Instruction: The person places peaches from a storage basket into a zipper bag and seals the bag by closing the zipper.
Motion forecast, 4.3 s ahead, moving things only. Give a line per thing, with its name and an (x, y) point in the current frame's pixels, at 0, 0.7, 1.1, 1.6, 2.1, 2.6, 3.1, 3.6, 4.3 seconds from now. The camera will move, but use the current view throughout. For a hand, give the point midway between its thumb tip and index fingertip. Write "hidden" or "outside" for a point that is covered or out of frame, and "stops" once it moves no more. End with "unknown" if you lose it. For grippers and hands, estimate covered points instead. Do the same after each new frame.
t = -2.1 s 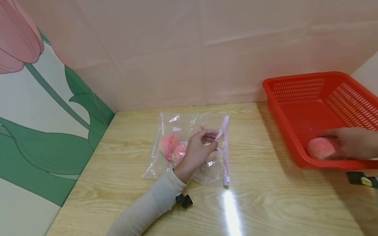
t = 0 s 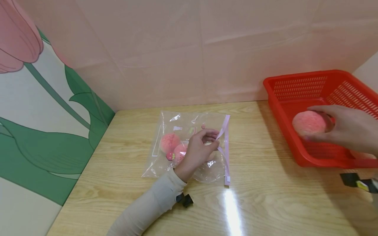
pink peach: (309, 125) (308, 120) (308, 120) (307, 119) (306, 119) (302, 119) (301, 119) (299, 120) (279, 125)
right hand: (315, 126) (313, 120) (313, 118) (310, 118) (309, 120) (306, 121) (304, 121) (304, 123) (286, 129)

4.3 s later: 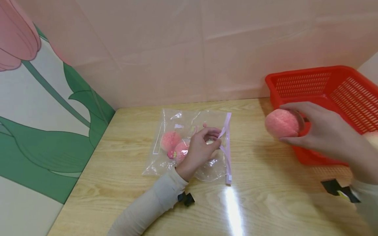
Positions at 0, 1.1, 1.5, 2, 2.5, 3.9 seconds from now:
pink peach: (282, 123) (251, 139) (247, 138) (244, 140) (237, 137) (228, 143)
right hand: (289, 127) (257, 140) (253, 140) (250, 141) (243, 138) (233, 143)

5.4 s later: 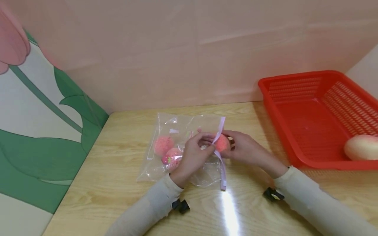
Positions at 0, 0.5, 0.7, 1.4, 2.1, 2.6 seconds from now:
pink peach: (221, 143) (222, 142) (222, 141) (216, 140) (213, 139) (209, 137)

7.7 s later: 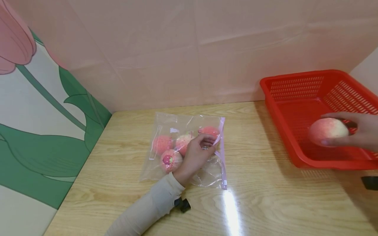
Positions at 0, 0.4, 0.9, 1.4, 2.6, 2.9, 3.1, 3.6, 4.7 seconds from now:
pink and cream peach: (328, 132) (326, 130) (321, 129) (317, 129) (308, 127) (302, 128) (297, 130) (280, 134) (242, 138)
right hand: (332, 129) (328, 127) (325, 126) (321, 127) (309, 123) (303, 126) (298, 128) (282, 135) (246, 136)

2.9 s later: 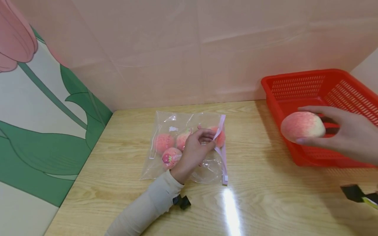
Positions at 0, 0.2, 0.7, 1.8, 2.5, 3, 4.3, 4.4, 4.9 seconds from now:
pink and cream peach: (303, 127) (298, 129) (281, 133) (243, 137) (239, 138) (239, 139) (228, 140) (228, 140) (226, 142)
right hand: (304, 125) (299, 127) (283, 133) (247, 135) (244, 136) (245, 137) (233, 138) (233, 138) (230, 141)

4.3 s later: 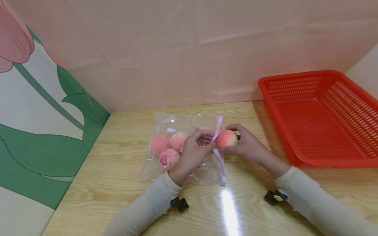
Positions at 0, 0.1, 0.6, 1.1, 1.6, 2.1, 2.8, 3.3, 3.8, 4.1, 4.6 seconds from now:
pink and cream peach: (226, 140) (226, 140) (223, 143) (222, 145) (222, 147) (220, 148) (216, 150) (214, 152) (211, 153) (210, 154) (207, 157)
right hand: (231, 139) (231, 139) (228, 142) (227, 145) (227, 146) (230, 146) (227, 148) (228, 150) (226, 151) (230, 151) (229, 152)

